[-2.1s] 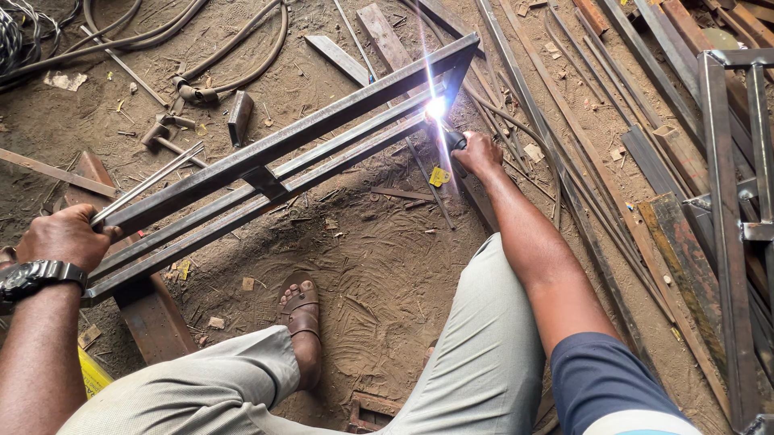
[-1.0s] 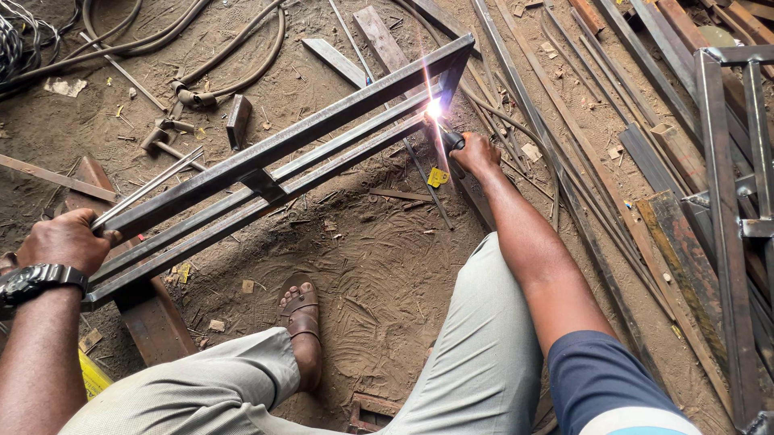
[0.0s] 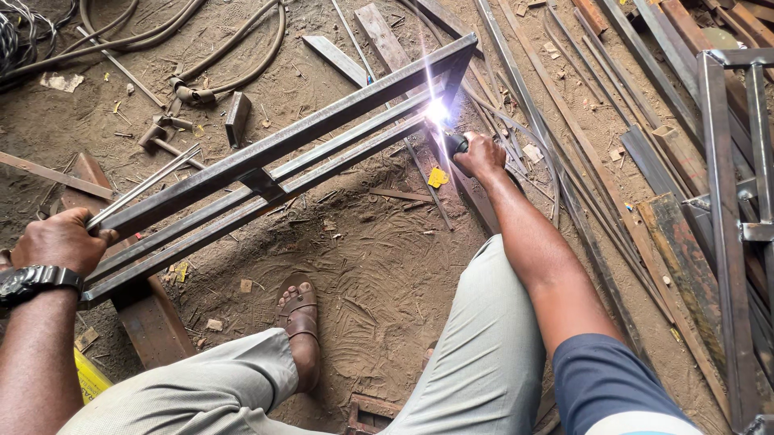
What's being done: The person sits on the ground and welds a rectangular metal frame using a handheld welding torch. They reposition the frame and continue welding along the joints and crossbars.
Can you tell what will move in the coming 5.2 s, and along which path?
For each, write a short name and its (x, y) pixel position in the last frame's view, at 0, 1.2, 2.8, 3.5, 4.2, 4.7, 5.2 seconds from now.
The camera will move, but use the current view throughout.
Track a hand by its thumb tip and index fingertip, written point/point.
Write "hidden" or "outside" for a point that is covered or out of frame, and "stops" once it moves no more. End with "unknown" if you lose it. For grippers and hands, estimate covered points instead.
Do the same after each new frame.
welding electrode holder with cable: (452, 140) (428, 167) hidden (138, 151) (49, 251) (23, 245) (44, 251)
bunch of spare welding rods: (144, 185) (145, 185) (87, 219) outside outside outside outside
left hand: (116, 236)/(96, 231) (117, 236)/(101, 229) (78, 253)/(47, 252) outside outside outside outside
right hand: (457, 156)/(464, 143) (451, 186)/(450, 158) unknown

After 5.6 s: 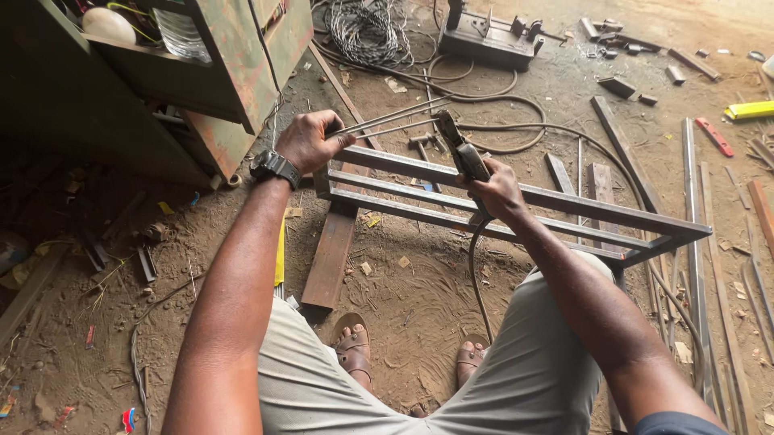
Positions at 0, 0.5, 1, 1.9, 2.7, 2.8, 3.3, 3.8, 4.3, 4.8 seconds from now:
welding electrode holder with cable: (464, 153) (447, 168) (459, 128) (408, 151) (420, 150) (426, 143) (449, 143) (443, 141) (423, 147) (424, 151)
bunch of spare welding rods: (385, 118) (350, 118) (263, 82) (389, 115) (404, 120) (401, 119) (370, 162) (387, 169) stops
single welding rod: (397, 128) (366, 132) (350, 132) (320, 132) (330, 131) (337, 126) (362, 118) (355, 115) (335, 128) (335, 131)
left hand: (355, 139)/(341, 136) (318, 133)/(302, 130) (285, 97)/(288, 100) (421, 189)/(408, 188) (423, 193)/(416, 191) (416, 188)/(412, 192) (374, 201)/(375, 209) (376, 190)/(379, 206) (373, 193)/(372, 198) (376, 193)/(376, 198)
right hand: (459, 182)/(469, 176) (452, 201)/(451, 175) (450, 142)/(457, 128) (418, 196)/(415, 137) (430, 198)/(432, 145) (431, 190)/(437, 149) (446, 168)/(451, 149) (442, 180)/(454, 137) (427, 196)/(438, 129) (431, 199)/(439, 130)

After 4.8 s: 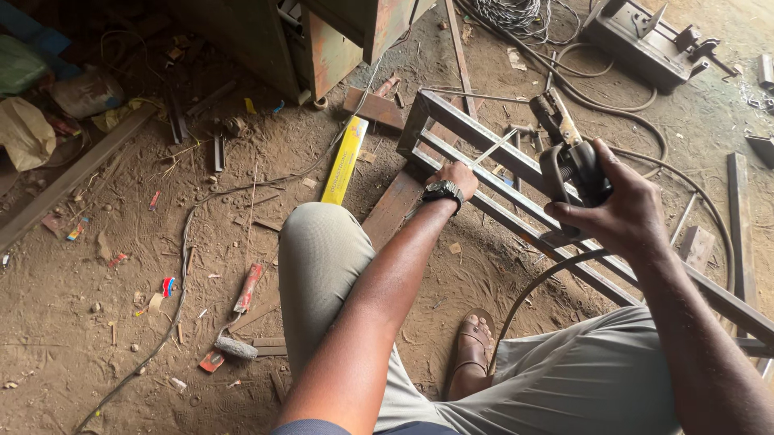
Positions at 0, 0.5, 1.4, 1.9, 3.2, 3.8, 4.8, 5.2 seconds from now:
welding electrode holder with cable: (571, 155) (562, 169) (551, 157) (554, 157) (552, 156) (549, 157) stops
right hand: (553, 211)/(599, 138) (544, 235)/(592, 152) (533, 219)/(581, 136) (536, 219)/(586, 137) (534, 218)/(585, 137) stops

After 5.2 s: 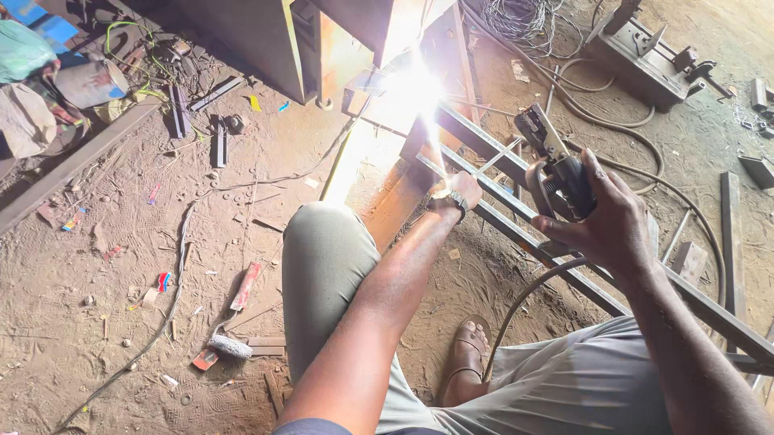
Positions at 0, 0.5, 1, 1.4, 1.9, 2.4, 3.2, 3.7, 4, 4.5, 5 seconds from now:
rectangular steel tube frame: (560, 240) (560, 241) (561, 241) (561, 241) (561, 241) (560, 240) (559, 241) (562, 241) (565, 241) (576, 242) (585, 246)
welding electrode holder with cable: (556, 168) (560, 164) (558, 167) (559, 169) (560, 162) (555, 168) (556, 166) (555, 167) (584, 155) (636, 302) (511, 297)
bunch of spare welding rods: (495, 158) (494, 159) (496, 157) (496, 157) (496, 157) (495, 158) (494, 158) (496, 158) (496, 157) (495, 154) (472, 131)
single welding rod: (478, 105) (475, 99) (475, 104) (476, 106) (474, 97) (472, 105) (473, 103) (472, 106) (494, 74) (637, 145) (492, 218)
left hand: (473, 186)/(466, 191) (474, 183)/(469, 192) (475, 182)/(470, 192) (475, 182)/(467, 190) (474, 182)/(468, 189) (475, 182)/(469, 189) (471, 186)/(466, 192) (475, 181)/(469, 188) (474, 179)/(469, 186) (473, 172)/(467, 171) (457, 133)/(449, 126)
right hand: (538, 227)/(588, 147) (540, 224)/(592, 147) (541, 225)/(589, 147) (539, 227)/(589, 147) (539, 223)/(590, 146) (538, 226)/(587, 148) (539, 226)/(589, 149) (537, 226)/(586, 148) (556, 212)/(618, 144) (594, 318)/(619, 302) (481, 316)/(504, 308)

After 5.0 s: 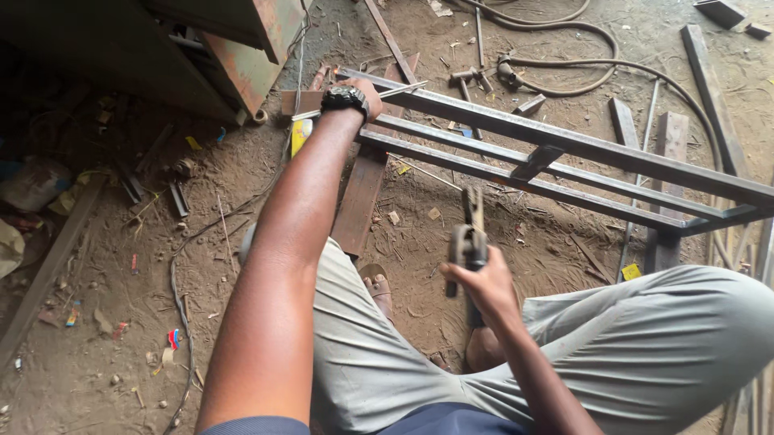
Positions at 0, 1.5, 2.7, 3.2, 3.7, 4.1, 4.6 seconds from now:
welding electrode holder with cable: (472, 242) (409, 222) (417, 217) (426, 208) (429, 208) (431, 207) (435, 214)
single welding rod: (428, 173) (388, 156) (389, 153) (394, 150) (396, 151) (398, 150) (405, 153)
left hand: (372, 101)/(364, 96) (366, 112)/(358, 113) stops
right hand: (446, 271)/(472, 254) (385, 242)/(416, 227) (395, 240)/(422, 226) (407, 230)/(429, 216) (409, 228)/(430, 216) (411, 224)/(430, 213) (412, 231)/(431, 224)

